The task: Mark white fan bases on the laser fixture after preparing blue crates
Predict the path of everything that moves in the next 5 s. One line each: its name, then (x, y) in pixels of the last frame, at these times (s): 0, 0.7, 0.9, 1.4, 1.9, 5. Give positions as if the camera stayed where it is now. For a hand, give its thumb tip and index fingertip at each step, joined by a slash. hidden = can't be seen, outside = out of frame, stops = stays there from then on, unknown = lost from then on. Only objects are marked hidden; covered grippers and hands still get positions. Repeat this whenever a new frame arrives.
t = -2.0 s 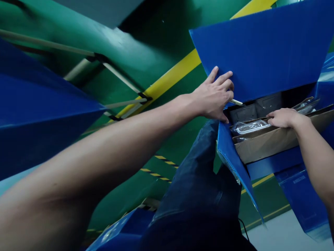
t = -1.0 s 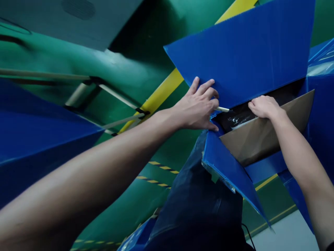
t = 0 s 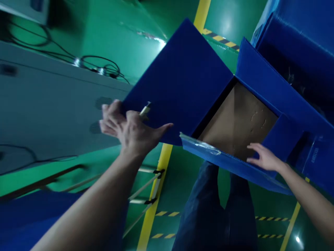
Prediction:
blue plastic crate with packed parts: (235, 125) (251, 144) (257, 146) (266, 150) (256, 146) (188, 136)
slim pale utility knife: (145, 110) (199, 165) (209, 178) (225, 183) (230, 167) outside
left hand: (171, 119)/(151, 122) (211, 179)/(200, 186) (222, 194)/(215, 193) (221, 202)/(229, 198) (230, 173)/(229, 174) unknown
right hand: (247, 157)/(246, 147) (253, 183)/(250, 164) (308, 136)/(304, 124) outside (271, 154)/(269, 149) unknown

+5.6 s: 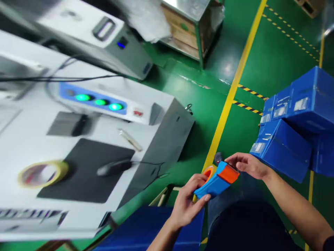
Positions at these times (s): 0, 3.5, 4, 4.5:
blue and orange tape dispenser: (217, 180) (296, 154) (288, 146) (285, 145)
left hand: (210, 193)/(205, 193) (297, 156)/(295, 151) (289, 148)/(287, 143) (287, 147)/(285, 143)

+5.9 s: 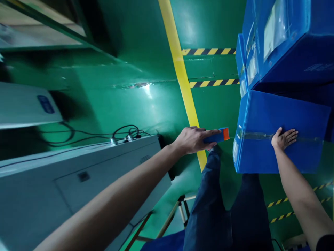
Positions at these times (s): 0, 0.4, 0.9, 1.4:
blue plastic crate with packed parts: (279, 134) (274, 132) (265, 131) (264, 130)
blue and orange tape dispenser: (216, 136) (213, 134) (204, 138) (217, 133)
left hand: (214, 143)/(217, 130) (212, 141)/(217, 129) (199, 147)/(206, 133) (227, 133)/(226, 133)
right hand: (281, 128)/(295, 129) (262, 130)/(276, 129) (229, 130)/(248, 126) (232, 130)/(247, 126)

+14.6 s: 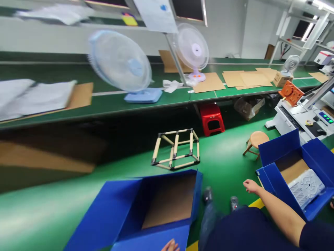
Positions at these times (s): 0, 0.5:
right hand: (242, 184)/(244, 186) (237, 170)/(237, 174)

